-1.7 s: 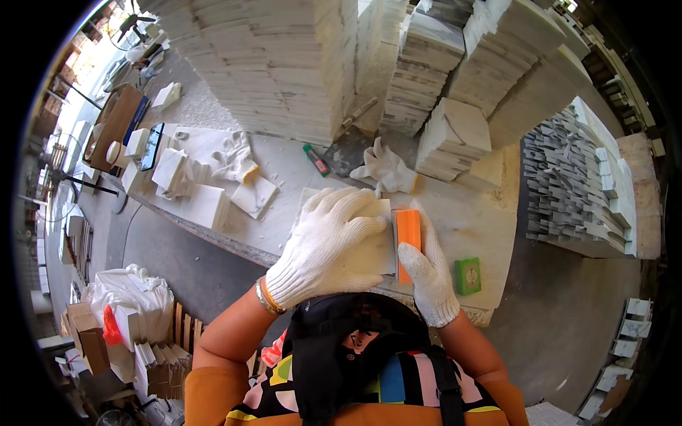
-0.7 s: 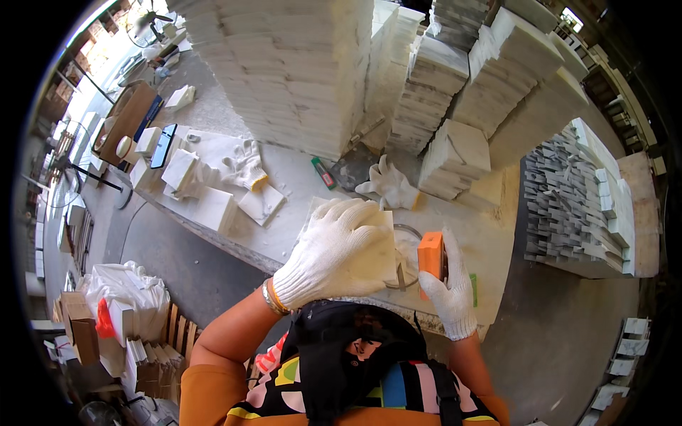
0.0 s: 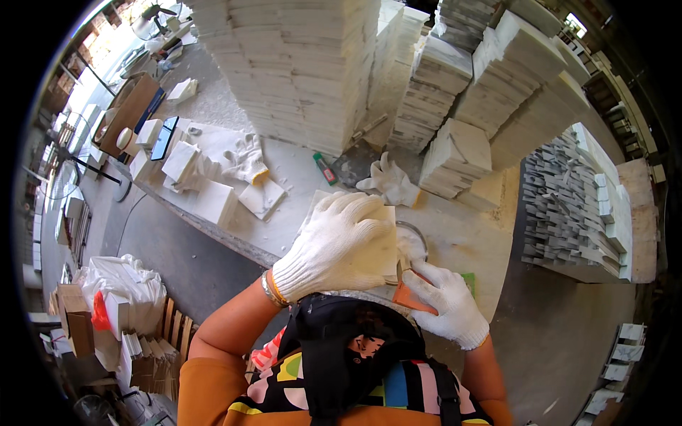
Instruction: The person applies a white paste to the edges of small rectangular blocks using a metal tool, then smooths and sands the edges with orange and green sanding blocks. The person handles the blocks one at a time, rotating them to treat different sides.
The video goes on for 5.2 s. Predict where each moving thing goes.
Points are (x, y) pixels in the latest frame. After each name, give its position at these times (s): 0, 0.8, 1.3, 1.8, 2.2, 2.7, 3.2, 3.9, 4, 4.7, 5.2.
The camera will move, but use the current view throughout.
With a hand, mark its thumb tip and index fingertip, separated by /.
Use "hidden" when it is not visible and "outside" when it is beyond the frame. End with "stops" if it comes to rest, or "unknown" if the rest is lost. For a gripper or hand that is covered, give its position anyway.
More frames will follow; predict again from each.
orange sanding block: (416, 296) (416, 302) (407, 303) (418, 277) (417, 252) (404, 255) (398, 240) (404, 239) (409, 259) (410, 253) (406, 234)
square white marble tile: (362, 243) (347, 258) (350, 273) (344, 270) (353, 256) (349, 250) (343, 256) (351, 255) (354, 256) (357, 252) (357, 250)
left hand: (379, 271)/(388, 227) (337, 288)/(370, 260) (349, 303)/(368, 260) (357, 289)/(367, 246) (370, 274)/(383, 231) (363, 281)/(374, 228) (362, 279)/(372, 229) (369, 279)/(381, 228) (368, 282)/(382, 232) (372, 283)/(386, 227) (374, 279)/(388, 226)
right hand: (418, 308)/(403, 278) (409, 323)/(419, 273) (412, 309)/(420, 260) (433, 269)/(424, 242) (428, 244)/(425, 216) (398, 247)/(407, 217) (396, 239)/(397, 216) (401, 239)/(405, 215) (405, 251)/(410, 221) (408, 246)/(415, 212) (403, 234)/(417, 205)

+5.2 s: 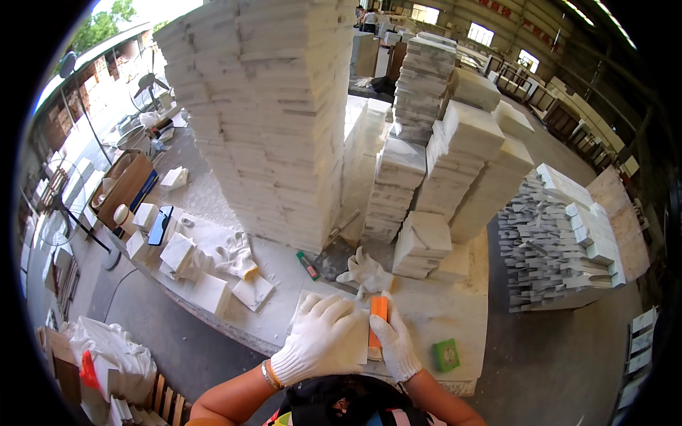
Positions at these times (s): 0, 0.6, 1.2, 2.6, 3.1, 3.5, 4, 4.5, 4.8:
orange sanding block: (378, 321) (385, 335) (385, 333) (386, 332) (384, 336) (384, 337) (380, 326) (385, 331) (383, 324)
right hand: (375, 322)/(386, 296) (382, 333)/(387, 307) (381, 328)/(385, 305) (381, 328)/(381, 306) (379, 332)/(385, 306) (380, 333)/(387, 306) (375, 327)/(381, 298) (382, 326)/(383, 303) (380, 324)/(381, 300)

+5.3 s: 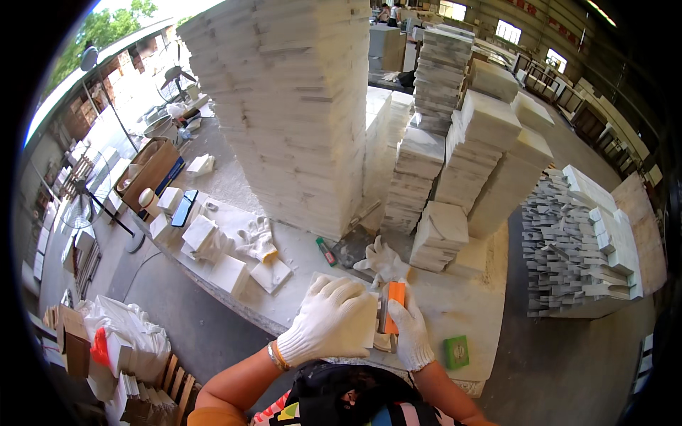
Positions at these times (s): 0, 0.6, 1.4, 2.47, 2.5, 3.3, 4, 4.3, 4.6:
orange sanding block: (394, 307) (386, 310) (438, 330) (468, 336) stops
square white marble tile: (347, 321) (345, 318) (369, 328) (428, 340) (430, 341) (413, 350) (418, 360) (420, 344) (418, 346)
left hand: (361, 341)/(372, 301) (360, 339)/(370, 298) (381, 351)/(393, 308) (415, 369)/(435, 326) (415, 372)/(437, 327) (387, 317)/(428, 330) (405, 334)/(428, 350) (417, 338)/(418, 317) (414, 340)/(409, 313)
right hand: (390, 304)/(393, 281) (384, 304)/(389, 280) (440, 322)/(441, 304) (462, 333)/(468, 303) (457, 333)/(463, 303) (452, 328)/(463, 305) (434, 361)/(434, 344) (448, 347)/(454, 320) (433, 361)/(453, 316)

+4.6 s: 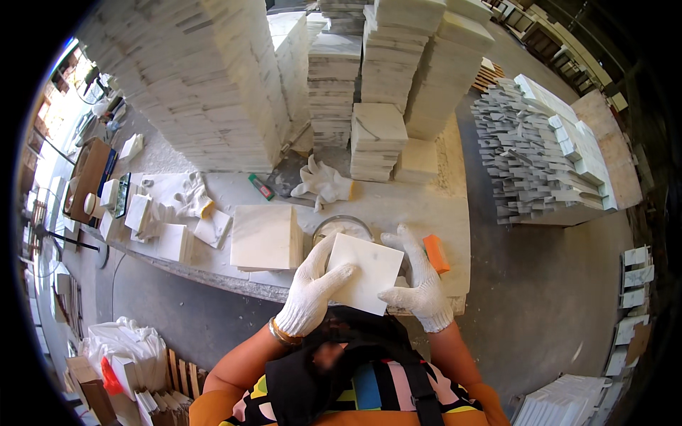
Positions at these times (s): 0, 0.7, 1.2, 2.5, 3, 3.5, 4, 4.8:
square white marble tile: (361, 273) (367, 276) (362, 282) (279, 242) (296, 235) (347, 253) (372, 246) (400, 229)
left hand: (350, 267)/(343, 234) (351, 287)/(337, 237) (329, 309)/(314, 257) (241, 228)/(255, 205) (229, 213)/(251, 186) (249, 240)/(286, 220) (286, 246)/(324, 227) (347, 243)/(353, 215)
right hand: (384, 290)/(399, 228) (400, 241)/(391, 221) (407, 263)/(400, 247) (320, 254)/(310, 250) (304, 251)/(295, 237) (345, 278)/(344, 248) (384, 266)/(379, 242) (430, 220)/(416, 208)

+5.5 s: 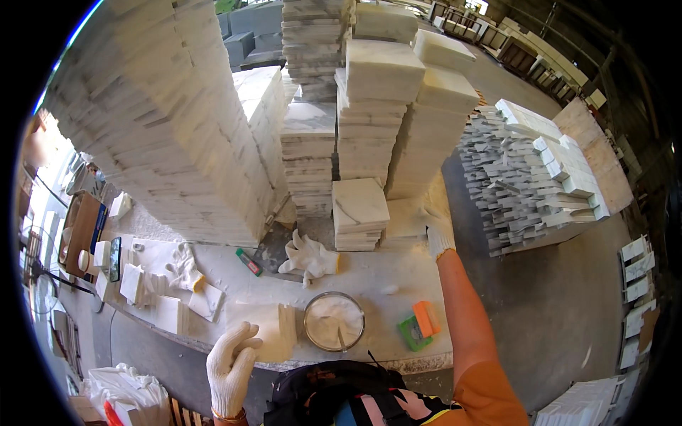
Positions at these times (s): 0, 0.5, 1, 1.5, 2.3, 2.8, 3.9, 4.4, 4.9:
square white marble tile: (256, 329) (256, 329) (256, 329) (280, 350) (282, 343) (295, 343) (376, 344) (380, 352) (367, 356)
left hand: (249, 355)/(245, 328) (246, 360)/(239, 332) (249, 397)/(245, 359) (277, 410)/(265, 380) (207, 395)/(193, 375) (216, 409)/(223, 391) (350, 394)/(360, 365) (360, 401)/(368, 373) (364, 401)/(365, 378)
right hand: (422, 211)/(419, 207) (435, 217)/(440, 208) (356, 344)/(354, 330) (308, 371)/(302, 353) (273, 359)/(275, 335) (273, 374)/(274, 350) (438, 354)/(405, 355) (416, 369)/(402, 342) (403, 353)/(413, 325)

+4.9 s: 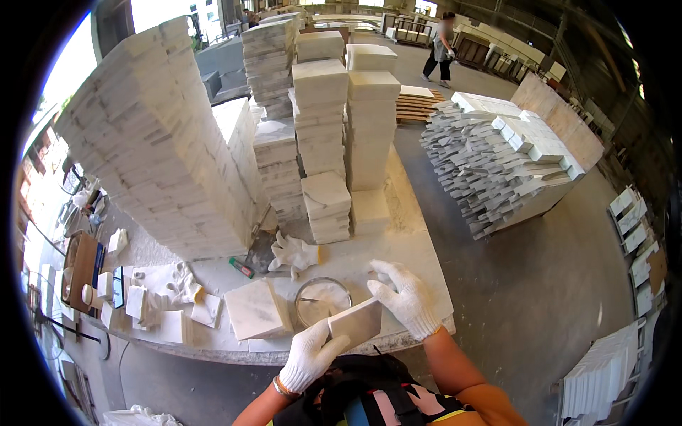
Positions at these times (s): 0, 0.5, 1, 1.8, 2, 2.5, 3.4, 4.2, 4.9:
square white marble tile: (355, 324) (358, 331) (372, 306) (347, 326) (345, 329) (346, 335) (340, 330) (348, 321) (337, 335)
left hand: (346, 339)/(344, 320) (345, 324)/(348, 314) (337, 311)/(343, 302) (337, 326)/(343, 312) (334, 328)/(341, 315) (336, 333)/(341, 319) (307, 312)/(326, 304) (315, 320)/(336, 311) (321, 330)/(328, 321)
right hand: (371, 287)/(376, 265) (368, 318)/(360, 312) (385, 295)/(378, 293) (368, 325)/(366, 314) (366, 327)/(364, 320) (374, 312)/(369, 317) (357, 316)/(355, 305) (366, 300)/(361, 290) (352, 328)/(347, 305)

